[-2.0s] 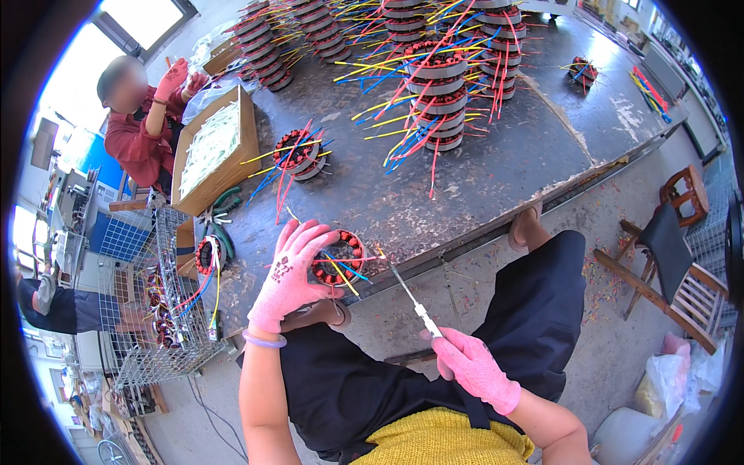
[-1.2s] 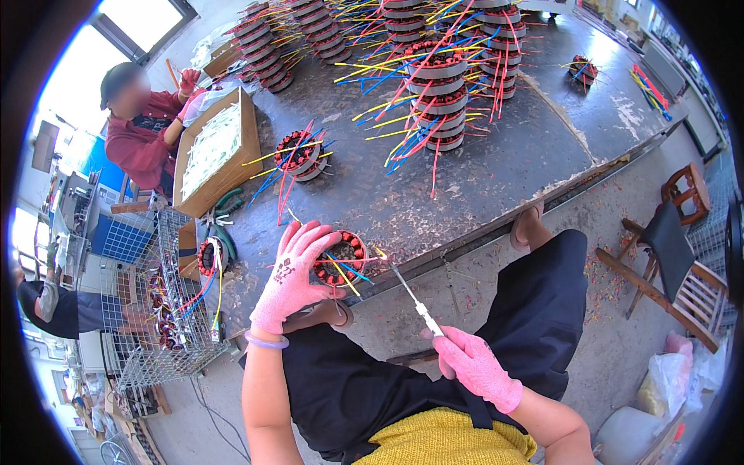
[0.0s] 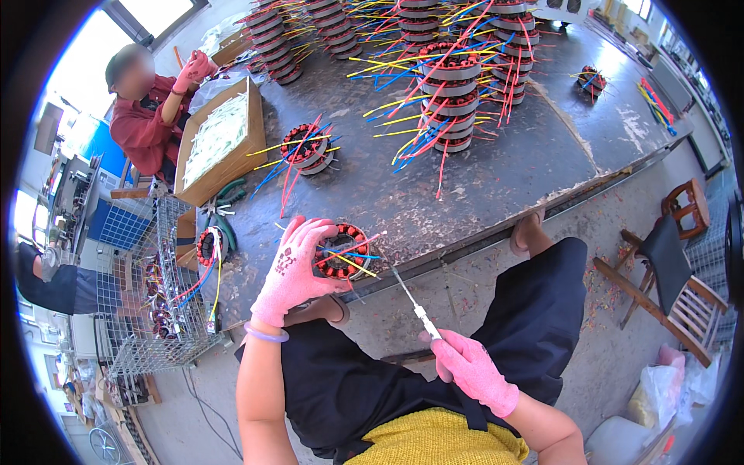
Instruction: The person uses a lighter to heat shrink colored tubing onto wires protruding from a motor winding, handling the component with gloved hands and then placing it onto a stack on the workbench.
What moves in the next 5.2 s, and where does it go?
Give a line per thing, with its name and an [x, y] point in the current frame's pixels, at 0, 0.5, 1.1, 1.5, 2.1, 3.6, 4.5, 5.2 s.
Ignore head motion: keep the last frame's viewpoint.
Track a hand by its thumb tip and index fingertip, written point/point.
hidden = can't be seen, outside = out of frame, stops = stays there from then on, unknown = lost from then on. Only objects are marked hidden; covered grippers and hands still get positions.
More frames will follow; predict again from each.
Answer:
white-handled gas torch lighter: [425, 322] [424, 322] [424, 322] [425, 322] [425, 322] [494, 301] stops
motor stator with colored wires: [341, 252] [341, 252] [341, 252] [341, 253] hidden [295, 135] stops
right hand: [436, 345]/[421, 339] [435, 345]/[420, 340] [434, 344]/[420, 341] [435, 344]/[421, 343] [435, 344]/[422, 344] [500, 323]/[496, 344] [495, 324]/[475, 317] [499, 318]/[478, 312]

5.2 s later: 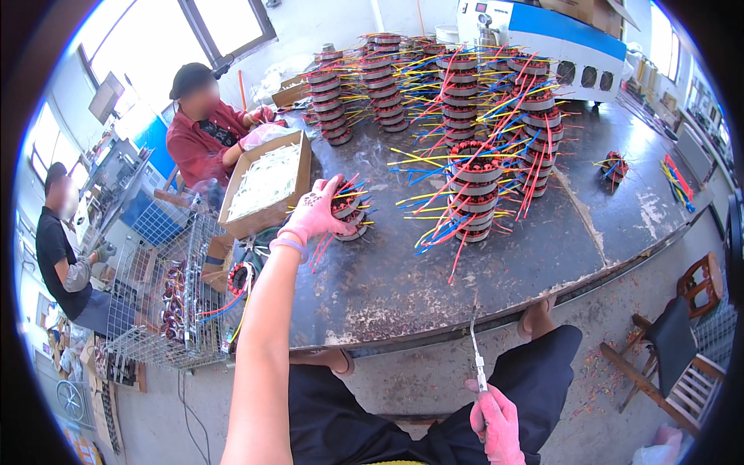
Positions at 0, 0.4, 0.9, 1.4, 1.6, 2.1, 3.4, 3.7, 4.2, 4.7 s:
white-handled gas torch lighter: [481, 373] [483, 374] [486, 375] [485, 373] [486, 372] hidden [521, 372] [508, 380] [439, 394] [437, 394]
motor stator with colored wires: [475, 160] [475, 160] [475, 160] [475, 160] [475, 160] [475, 160] [472, 154] [424, 200] [346, 310] [350, 311]
left hand: [351, 233]/[340, 175] [350, 236]/[340, 175] [351, 235]/[341, 177] [350, 231]/[338, 172] [351, 233]/[341, 175] [347, 218]/[338, 169] [481, 182]/[459, 121] [431, 247]/[422, 157] [358, 343]/[357, 283] [385, 340]/[362, 276]

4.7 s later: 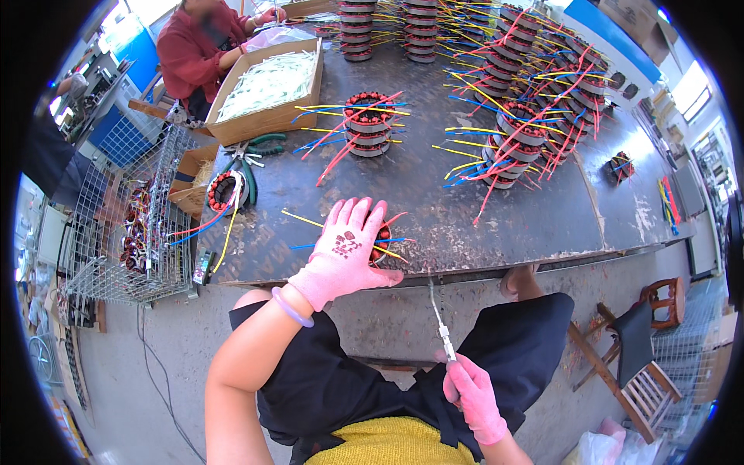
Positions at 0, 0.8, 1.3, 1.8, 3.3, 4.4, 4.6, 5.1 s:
white-handled gas torch lighter: [448, 343] [424, 346] stops
left hand: [395, 277]/[379, 201] [360, 269]/[372, 202] stops
right hand: [451, 366]/[436, 357] [431, 369]/[416, 361] [430, 368]/[415, 361] stops

